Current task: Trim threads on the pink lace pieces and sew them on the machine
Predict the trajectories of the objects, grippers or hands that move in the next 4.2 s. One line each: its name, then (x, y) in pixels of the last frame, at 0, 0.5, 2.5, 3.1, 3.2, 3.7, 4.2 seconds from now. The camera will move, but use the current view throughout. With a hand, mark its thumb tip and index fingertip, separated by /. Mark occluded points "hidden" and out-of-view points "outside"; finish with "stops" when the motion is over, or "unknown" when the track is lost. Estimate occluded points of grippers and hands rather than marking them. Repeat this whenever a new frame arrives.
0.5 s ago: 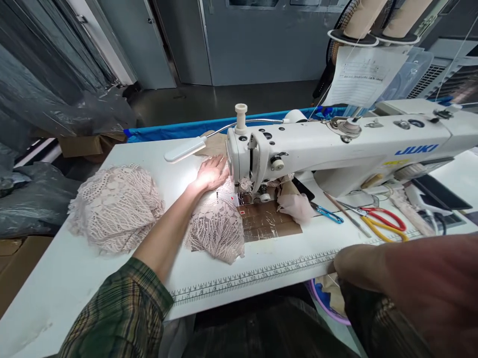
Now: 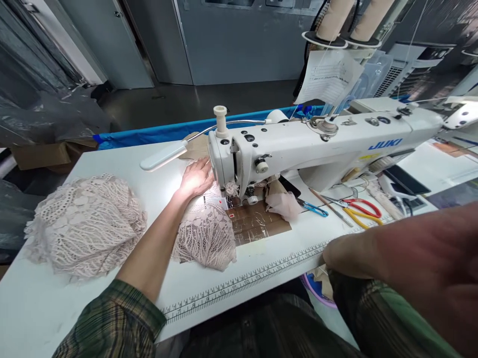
bundle of beige and pink fabric scraps: (281, 201) (281, 195) (322, 226) (291, 224) (291, 223) (283, 222) (298, 195)
left hand: (214, 173)/(211, 174) (215, 174)/(211, 172) (315, 285)/(306, 219) (300, 244)/(291, 235) (299, 243)/(292, 234) (286, 232)/(280, 216) (313, 291)/(312, 246)

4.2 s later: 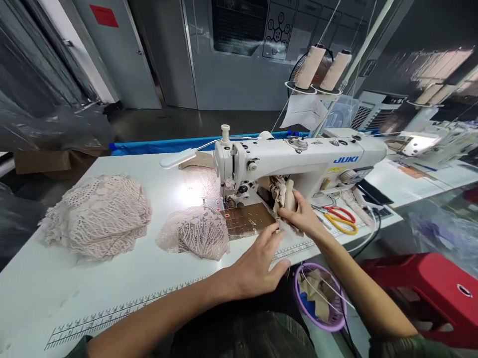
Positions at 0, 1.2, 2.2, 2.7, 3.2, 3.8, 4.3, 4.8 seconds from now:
pink lace piece: (196, 233) (196, 233) (206, 220) (206, 218) (203, 222) (202, 221) (208, 221) (206, 221)
bundle of beige and pink fabric scraps: (283, 197) (279, 183) stops
right hand: (277, 208)/(281, 191) (258, 200)/(254, 197) (232, 235)/(222, 220) (245, 208)/(236, 202) (235, 222)/(224, 215) (240, 215)/(230, 210) (241, 219)/(228, 216) (242, 223)/(229, 224)

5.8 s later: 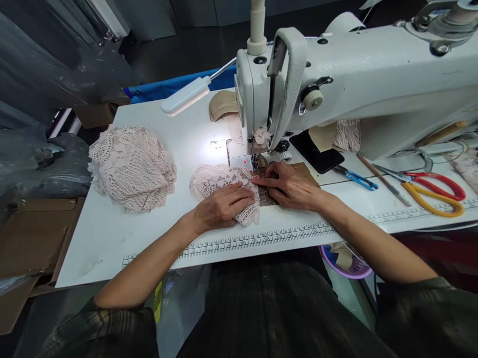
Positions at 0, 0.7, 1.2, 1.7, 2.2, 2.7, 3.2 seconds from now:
left hand: (246, 211)/(255, 205) (249, 211)/(255, 206) (252, 209)/(251, 182) (251, 202)/(250, 183) (253, 204)/(252, 182) (254, 200)/(253, 182) (254, 197)/(252, 181)
right hand: (269, 189)/(251, 184) (272, 191)/(253, 190) (270, 196)/(252, 195) stops

